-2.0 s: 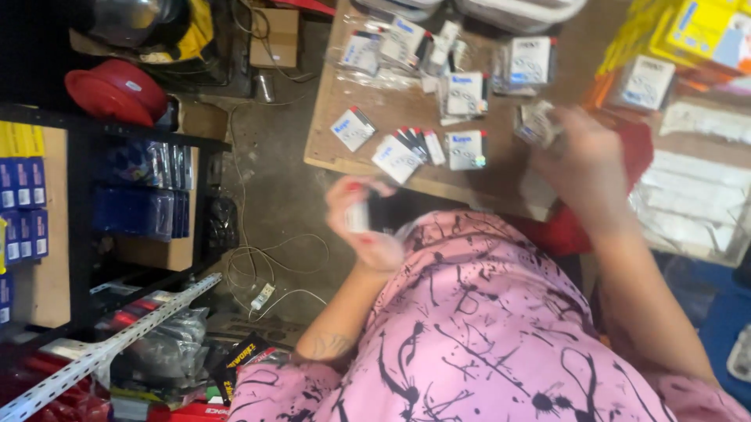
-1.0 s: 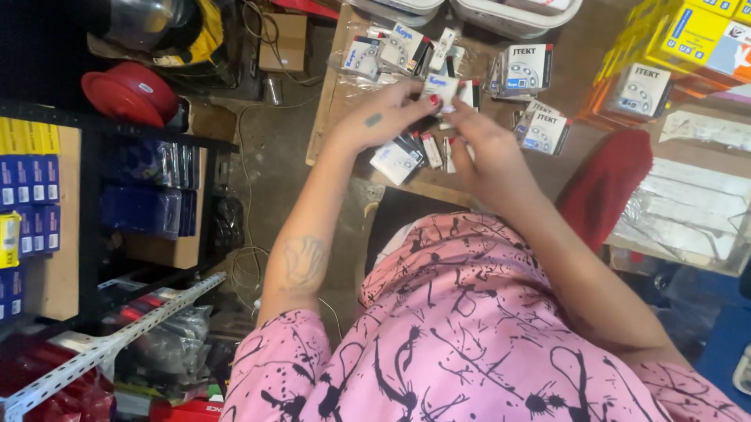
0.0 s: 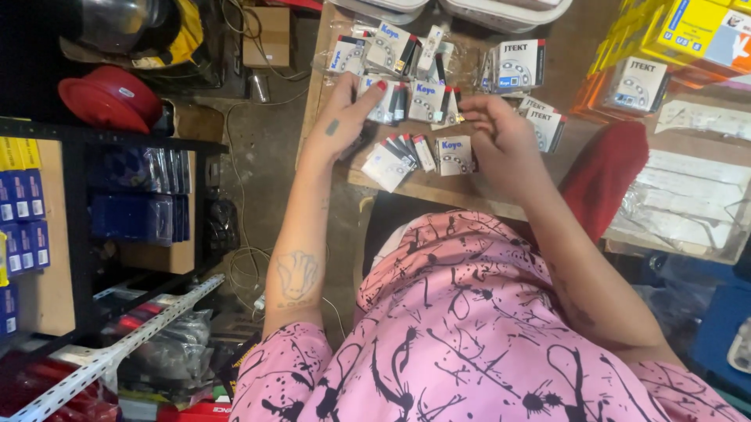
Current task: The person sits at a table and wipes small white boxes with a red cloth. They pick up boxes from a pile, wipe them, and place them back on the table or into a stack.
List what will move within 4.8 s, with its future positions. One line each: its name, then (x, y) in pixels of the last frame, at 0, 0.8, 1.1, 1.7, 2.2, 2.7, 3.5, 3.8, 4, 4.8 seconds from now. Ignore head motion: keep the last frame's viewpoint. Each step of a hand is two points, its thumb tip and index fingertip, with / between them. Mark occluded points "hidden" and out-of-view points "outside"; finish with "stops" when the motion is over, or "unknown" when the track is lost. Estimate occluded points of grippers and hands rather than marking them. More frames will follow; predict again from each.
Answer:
white Koyo box: (455, 155) (455, 155) (454, 132) (462, 88) (438, 105) (452, 116) (462, 102) stops
white Koyo box: (386, 166) (386, 166) (373, 154) (369, 143) (376, 139) (364, 123) (375, 131) (351, 108) stops
white Koyo box: (424, 154) (424, 154) (424, 154) (424, 154) (424, 154) (424, 154) (412, 153) (432, 149) (443, 122) (421, 100)
white Koyo box: (380, 100) (362, 104) (362, 104) (362, 104) (362, 104) (362, 104) hidden hidden hidden hidden
white Koyo box: (452, 105) (427, 116) (427, 116) (427, 116) (427, 116) (427, 116) (427, 116) (427, 116) (427, 116) hidden
left hand: (379, 86)/(369, 97) (391, 202)/(328, 129) (396, 162)/(372, 128) (371, 142)/(358, 108) (400, 168)/(375, 109) (357, 146)/(362, 106) (394, 157)/(381, 110) (373, 124)/(348, 78) (404, 109)/(392, 72) (408, 178)/(398, 151)
right hand: (479, 135)/(463, 108) (455, 186)/(462, 131) (451, 157)/(466, 109) (463, 123)/(470, 69) (435, 167)/(422, 98) (443, 149)/(450, 91) (414, 172)/(416, 126) (452, 158)/(454, 129) (464, 132)/(467, 102) (437, 131)/(436, 118)

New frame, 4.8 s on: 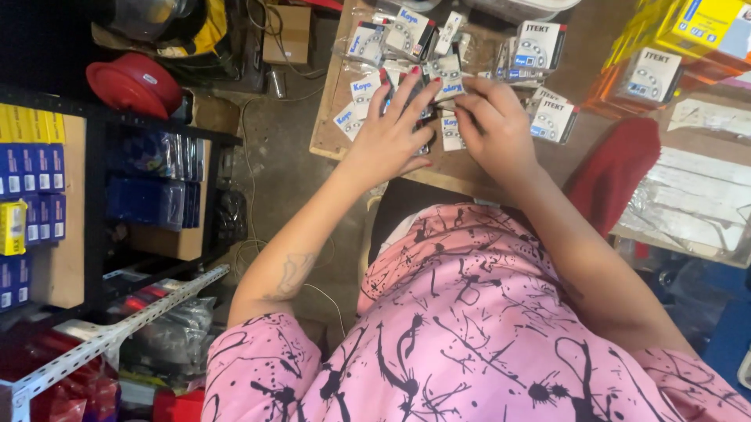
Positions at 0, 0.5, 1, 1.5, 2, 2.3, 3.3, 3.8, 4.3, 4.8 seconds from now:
red cloth: (614, 173) (614, 173) (614, 173) (614, 173) (614, 173) (627, 200) (738, 268) (615, 234) (604, 230) (604, 224)
white JTEKT box: (550, 118) (550, 118) (550, 118) (554, 139) (588, 155) (590, 153) (582, 188) (541, 176) (550, 175) (559, 174)
white Koyo box: (446, 79) (468, 72) stops
white Koyo box: (402, 89) (431, 93) stops
left hand: (426, 162)/(418, 133) (413, 175)/(384, 147) (405, 175)/(372, 140) (531, 165)/(545, 124) (581, 179)/(579, 127) (576, 174)/(578, 127) (568, 209)/(583, 165) (525, 207)/(545, 145) (518, 198)/(548, 144) (519, 187)/(547, 142)
right hand: (459, 113)/(459, 98) (449, 162)/(447, 156) (549, 165)/(585, 137) (538, 156)/(553, 114) (617, 214)/(631, 198) (613, 189)/(661, 169) outside (537, 213)/(549, 176) (528, 198)/(545, 166) (526, 216)/(529, 189)

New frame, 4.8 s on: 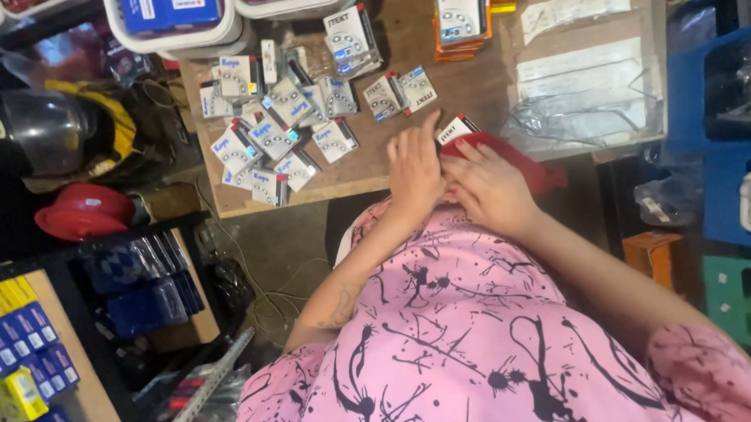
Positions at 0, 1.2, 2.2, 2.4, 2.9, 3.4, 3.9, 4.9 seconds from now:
red cloth: (522, 162) (517, 161) (473, 137) (473, 121) (470, 126) (492, 153) (517, 159) (500, 179)
white JTEKT box: (458, 135) (456, 139) (454, 139) (454, 143) (452, 144) (449, 146) (440, 152) (437, 150)
left hand: (444, 157)/(435, 110) (464, 172)/(437, 114) (462, 165)/(451, 120) (459, 166)/(447, 117) (458, 164)/(445, 118) (458, 164)/(439, 128) (453, 159)/(435, 143) (440, 176)/(434, 128)
right hand: (450, 186)/(439, 161) (459, 160)/(457, 157) (464, 156)/(463, 149) (454, 131)/(452, 124) (453, 131)/(455, 130) (473, 114)/(472, 106) (504, 137)/(503, 127) (428, 185)/(420, 169)

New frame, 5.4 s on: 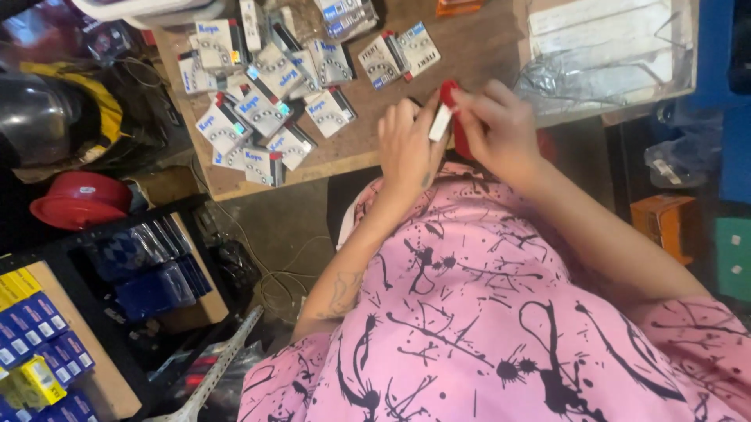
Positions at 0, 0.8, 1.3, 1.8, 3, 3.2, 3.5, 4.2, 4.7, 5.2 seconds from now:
red cloth: (467, 135) (468, 129) (520, 109) (496, 111) (486, 121) (485, 134) (528, 145) (506, 125) (523, 150) (481, 132)
white JTEKT box: (440, 122) (441, 113) (439, 110) (439, 107) (437, 131) (435, 141) (445, 127) (427, 129) stops
left hand: (449, 125)/(440, 94) (444, 119)/(438, 83) (450, 116)/(447, 85) (439, 123)/(427, 111) (451, 135)/(431, 135) (449, 137)/(435, 135) (449, 138)/(431, 139) (442, 130)/(425, 127) (428, 143)/(414, 142) (444, 127)/(422, 126)
right hand: (460, 111)/(453, 105) (465, 90)/(482, 120) (539, 54)/(535, 51) (482, 81)/(482, 71) (470, 98)/(469, 84) (451, 127)/(451, 124) (440, 149)/(434, 143) (515, 78)/(513, 72) (423, 144)/(420, 137) (459, 92)/(454, 88)

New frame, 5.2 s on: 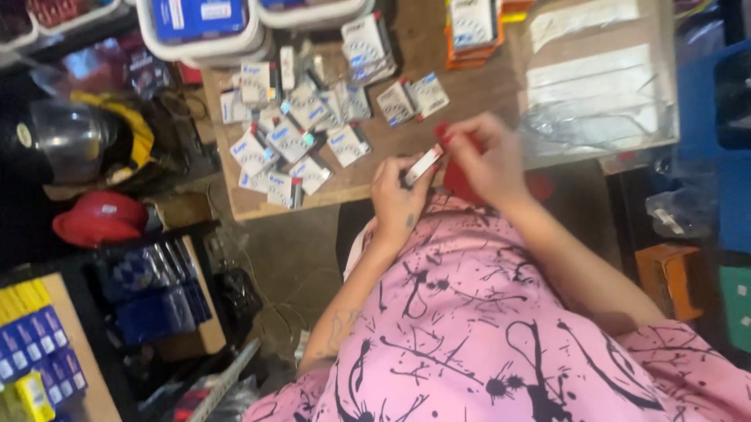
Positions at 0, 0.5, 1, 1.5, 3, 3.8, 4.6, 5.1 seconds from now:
red cloth: (467, 176) (520, 196) (519, 196) (516, 146) (562, 138) (562, 138) (562, 138) (505, 104)
white JTEKT box: (422, 165) (429, 156) (437, 160) (428, 164) (440, 124) (491, 17) (482, 19) outside
left hand: (437, 169)/(418, 167) (429, 175)/(417, 173) (441, 172)/(423, 173) (409, 156)/(414, 142) (472, 122)/(448, 92) (472, 2)/outside (499, 19)/outside (412, 84)/(406, 67)
right hand: (450, 140)/(446, 136) (423, 180)/(418, 177) (434, 178)/(433, 179) (618, 59)/(613, 49) (464, 160)/(460, 106) (499, 38)/outside (493, 50)/outside (515, 84)/(520, 82)

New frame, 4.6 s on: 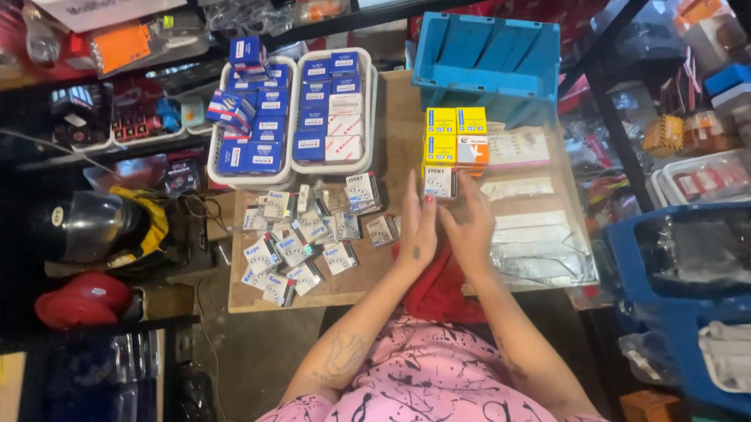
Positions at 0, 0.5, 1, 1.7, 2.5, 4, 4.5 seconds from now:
red cloth: (444, 287) (419, 251) (416, 280) (396, 293) (453, 291) (393, 293) (395, 289)
white JTEKT box: (438, 182) (450, 170) stops
white JTEKT box: (401, 227) (401, 227) (411, 224) (411, 259) (410, 272) (407, 269) hidden
left hand: (428, 195)/(412, 170) (378, 225)/(373, 214) (401, 244)/(392, 225) (398, 285)/(383, 252) (423, 302)/(390, 245) (394, 297)/(370, 242) (399, 295)/(364, 246)
right hand: (435, 208)/(457, 176) (455, 230)/(459, 229) (517, 229)/(530, 224) (461, 274)/(471, 261) (565, 257)/(567, 240) (385, 298)/(383, 287) (392, 282)/(386, 268)

